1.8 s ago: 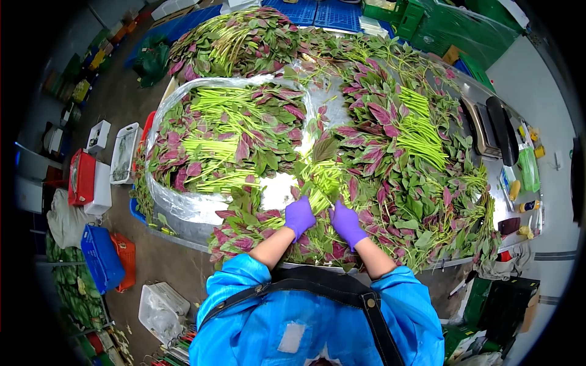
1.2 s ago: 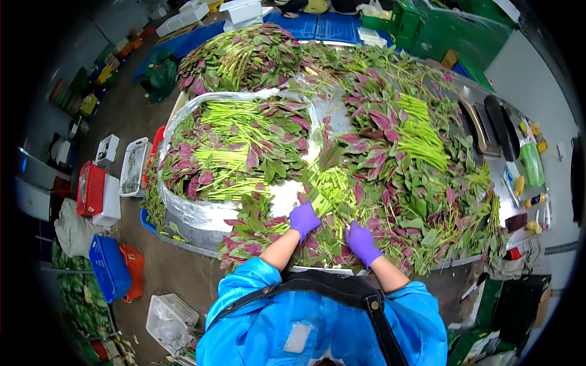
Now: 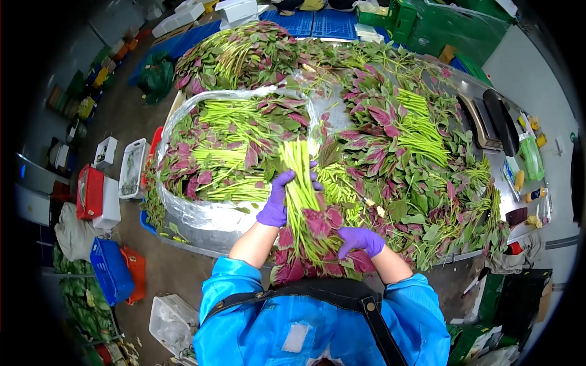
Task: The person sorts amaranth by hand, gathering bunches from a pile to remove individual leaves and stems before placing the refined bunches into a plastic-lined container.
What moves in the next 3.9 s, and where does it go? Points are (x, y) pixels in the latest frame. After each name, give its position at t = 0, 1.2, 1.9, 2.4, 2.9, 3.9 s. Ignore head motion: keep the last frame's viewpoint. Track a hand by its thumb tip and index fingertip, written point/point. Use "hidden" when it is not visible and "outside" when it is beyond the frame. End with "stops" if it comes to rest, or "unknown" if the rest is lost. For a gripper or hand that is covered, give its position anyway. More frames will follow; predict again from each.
amaranth bunch: (309, 220) (293, 214) (294, 241) (299, 245) (303, 249) (308, 256)
left hand: (286, 177)/(312, 170) (279, 225)/(290, 210) (272, 277)/(292, 251) (272, 280)/(294, 252) (273, 281)/(297, 255) (281, 285)/(307, 266)
right hand: (336, 259)/(316, 233) (287, 249)/(294, 237) (309, 266)/(316, 232) (358, 212)/(365, 189) (358, 206)/(368, 181) (370, 188)/(371, 181)

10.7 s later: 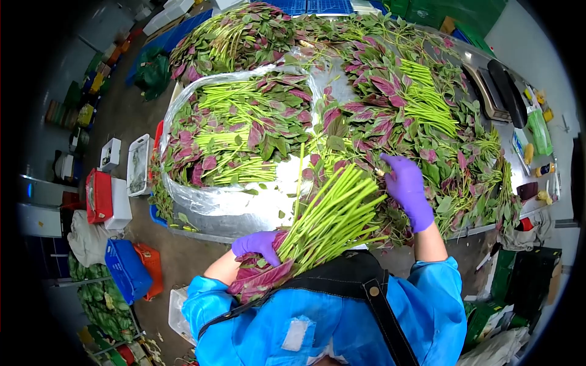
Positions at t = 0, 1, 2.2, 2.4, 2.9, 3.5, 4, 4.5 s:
amaranth bunch: (311, 233) (315, 254) (345, 185) (343, 184) (365, 132) (326, 179) (329, 171) (334, 146)
left hand: (278, 270)/(308, 245) (294, 269)/(325, 257) (348, 216)/(361, 214) (353, 219)/(363, 215) (323, 198)/(325, 201) (327, 216)/(338, 212) (338, 212)/(345, 207) (333, 183)/(352, 170)
right hand: (381, 176)/(379, 159) (352, 248)/(322, 226) (370, 221)/(362, 212) (363, 228)/(358, 215) (419, 176)/(419, 157) (337, 230)/(335, 211) (327, 234)/(347, 202) (364, 192)/(373, 171)

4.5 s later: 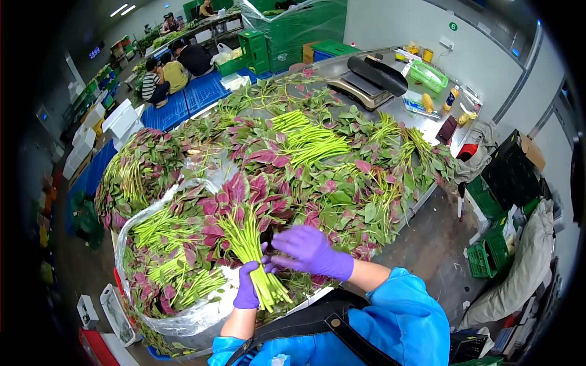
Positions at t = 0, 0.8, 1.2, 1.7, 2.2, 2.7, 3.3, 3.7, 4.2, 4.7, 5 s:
amaranth bunch: (245, 233) (336, 157) (308, 130) (278, 128) (258, 130) stops
amaranth bunch: (172, 279) (172, 279) (172, 279) (172, 279) (172, 279) (172, 279) (172, 279) (172, 285) (165, 282) (161, 287) (162, 289)
left hand: (255, 264)/(266, 245) (358, 195)/(358, 183) (273, 130)/(282, 128) (252, 213)/(259, 211) (265, 215)/(269, 209) (222, 289)/(224, 283) (181, 290)/(183, 285) (177, 283)/(178, 279) (171, 280)/(169, 276) (161, 280)/(163, 273) (166, 282)/(168, 276)
right hand: (278, 258)/(272, 240) (349, 159)/(328, 162) (320, 118)/(305, 102) (280, 116)/(291, 109) (246, 112)/(244, 94) (208, 254)/(194, 243) (187, 272)/(166, 255) (186, 268)/(167, 254) (176, 265)/(170, 257) (179, 282)/(165, 268) (184, 292)/(166, 274)

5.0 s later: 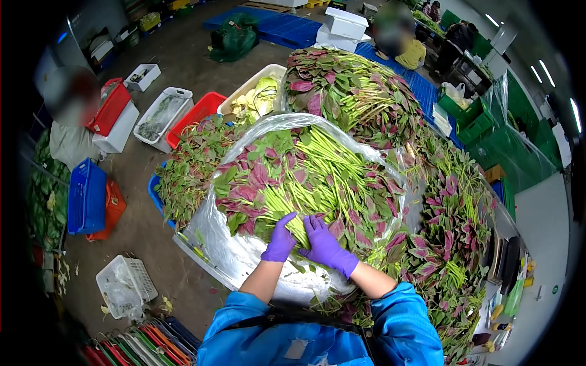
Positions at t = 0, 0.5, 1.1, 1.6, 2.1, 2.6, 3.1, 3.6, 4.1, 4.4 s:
amaranth bunch: (275, 206) (274, 212) (269, 213) (273, 212) (269, 208) (252, 208) (203, 223) (299, 289) (308, 301) (313, 303)
left hand: (293, 213)/(299, 209) (278, 220)/(290, 211) (271, 224)/(283, 208) (268, 221)/(278, 210) (266, 224)/(276, 211) (245, 228)/(270, 198) (266, 277)/(253, 223) (321, 299)/(328, 290) (312, 336)/(312, 316) (325, 331)/(355, 321)
right hand: (301, 246)/(309, 214) (325, 208)/(325, 202) (314, 207)/(311, 191) (301, 209)/(305, 195) (287, 220)/(287, 204) (296, 209)/(300, 189) (305, 232)/(309, 200) (330, 327)/(321, 315) (337, 336)/(325, 324) (334, 345)/(323, 331)

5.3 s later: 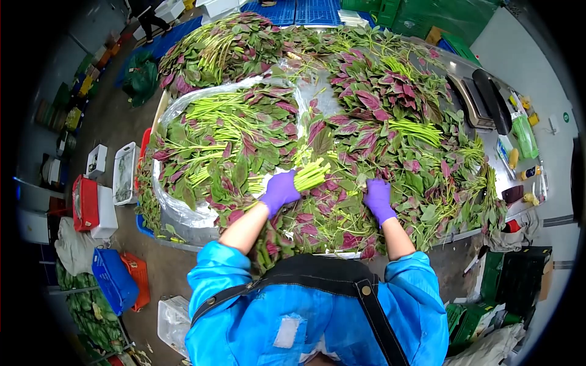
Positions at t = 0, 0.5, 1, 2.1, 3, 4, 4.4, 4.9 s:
amaranth bunch: (261, 203) (268, 209) (268, 209) (291, 193) (285, 201) (331, 177) (318, 173) (319, 179)
small curved knife: hidden (330, 192) (322, 187) (357, 221) (357, 221) (357, 221) (357, 221) hidden
left hand: (303, 194)/(296, 172) (307, 193)/(296, 168) (308, 194)/(298, 171) (300, 227)/(319, 212) (289, 227)/(289, 215) (247, 219)/(229, 215) (328, 203)/(331, 206) (319, 200)/(331, 199)
right hand: (366, 192)/(369, 184) (336, 211)/(344, 202) (330, 196)/(332, 186) (322, 196)/(306, 200) (296, 235)/(291, 230) (351, 200)/(328, 201) (319, 217)/(327, 200) (342, 219)/(347, 207)

